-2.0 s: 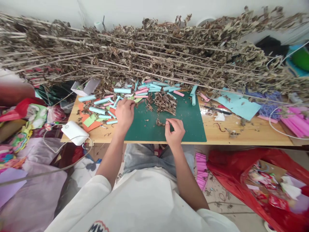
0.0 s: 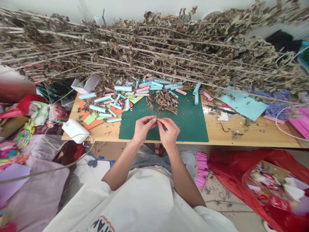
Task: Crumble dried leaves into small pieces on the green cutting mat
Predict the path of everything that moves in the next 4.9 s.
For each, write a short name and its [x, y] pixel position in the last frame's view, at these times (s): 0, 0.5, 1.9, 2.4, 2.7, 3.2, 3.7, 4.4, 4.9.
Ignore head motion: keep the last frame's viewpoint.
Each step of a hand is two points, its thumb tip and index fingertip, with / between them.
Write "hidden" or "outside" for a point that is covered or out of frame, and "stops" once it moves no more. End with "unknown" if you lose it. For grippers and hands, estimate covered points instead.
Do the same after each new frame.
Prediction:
left hand: [158, 120]/[157, 117] [156, 118]/[155, 117] [161, 119]/[159, 117] [159, 120]/[159, 118] [158, 119]/[158, 118] [162, 120]/[162, 118] [161, 120]/[159, 119] [151, 116]/[149, 115] [158, 119]/[156, 117]
right hand: [160, 121]/[156, 120] [158, 122]/[156, 120] [164, 119]/[166, 118] [164, 121]/[162, 120] [167, 119]/[164, 118] [165, 121]/[161, 120] [163, 119]/[163, 119] [170, 118]/[168, 117] [165, 121]/[163, 115]

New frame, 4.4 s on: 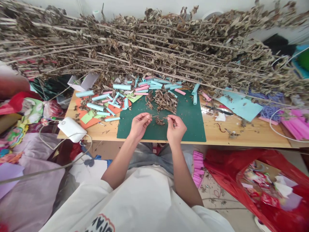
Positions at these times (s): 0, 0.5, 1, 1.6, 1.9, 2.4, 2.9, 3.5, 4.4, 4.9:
small brown dried leaf sprig: [153, 117] [158, 118] [159, 119] [159, 118] [160, 119] [158, 118] [160, 118] [157, 116] stops
left hand: [150, 116]/[148, 115] [157, 119]/[155, 116] [158, 120]/[156, 118] [160, 119]/[159, 117] [160, 120]/[159, 118] [155, 117]/[153, 115] [160, 119]/[159, 118] [158, 118]/[158, 116] [154, 120]/[160, 118] [153, 122]/[160, 118]
right hand: [169, 118]/[167, 116] [164, 121]/[162, 114] [162, 120]/[159, 120] [161, 120]/[159, 119] [162, 120]/[160, 120] [164, 118]/[162, 116] [162, 119]/[159, 120] [160, 119]/[157, 116] [163, 120]/[162, 118] [161, 122]/[158, 116]

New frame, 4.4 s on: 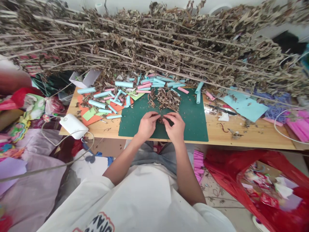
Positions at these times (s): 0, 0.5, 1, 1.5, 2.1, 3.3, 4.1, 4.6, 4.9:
curled brown dried leaf: [152, 94] [152, 94] [152, 94] [144, 92] [153, 99] [158, 114] [158, 115] [161, 117] [160, 118]
left hand: [156, 118]/[162, 116] [155, 120]/[162, 116] [152, 97]/[150, 96] [147, 93]/[149, 90] [151, 101]/[151, 97] [158, 116]/[156, 112] [157, 116]/[158, 112] [162, 121]/[160, 115] [160, 119]/[159, 116]
right hand: [166, 118]/[164, 116] [163, 121]/[160, 114] [171, 119]/[167, 117] [173, 119]/[168, 117] [170, 117]/[173, 107] [159, 117]/[161, 113] [160, 118]/[162, 114] [162, 118]/[161, 116] [162, 118]/[159, 118]

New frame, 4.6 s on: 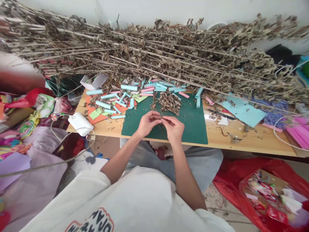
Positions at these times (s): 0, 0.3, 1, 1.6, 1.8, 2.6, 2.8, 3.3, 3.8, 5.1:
left hand: [162, 121]/[161, 117] [161, 120]/[160, 118] [160, 115]/[159, 113] [160, 118]/[159, 117] [159, 118]/[158, 116] [161, 118]/[161, 117] [159, 115]/[158, 114] [162, 118]/[160, 114] [163, 118]/[161, 117] [160, 117]/[163, 115]

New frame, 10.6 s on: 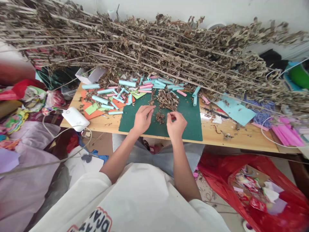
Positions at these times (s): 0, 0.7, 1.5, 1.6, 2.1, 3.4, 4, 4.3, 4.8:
shriveled brown dried leaf with stem: [152, 102] [151, 103] [144, 99] [144, 99] [160, 108] [158, 113] [159, 113] [160, 114] [161, 115]
left hand: [153, 110]/[157, 107] [150, 109]/[151, 105] [146, 100]/[147, 98] [145, 99]/[146, 98] [157, 111]/[156, 110] [159, 114]/[159, 110] [160, 114]/[159, 112] [160, 117]/[160, 113] [158, 115]/[157, 112]
right hand: [170, 114]/[168, 116] [169, 115]/[167, 114] [170, 117]/[167, 117] [170, 117]/[167, 117] [164, 104]/[165, 101] [155, 117]/[155, 119] [161, 114]/[159, 113] [161, 116]/[159, 114] [166, 115]/[163, 113]

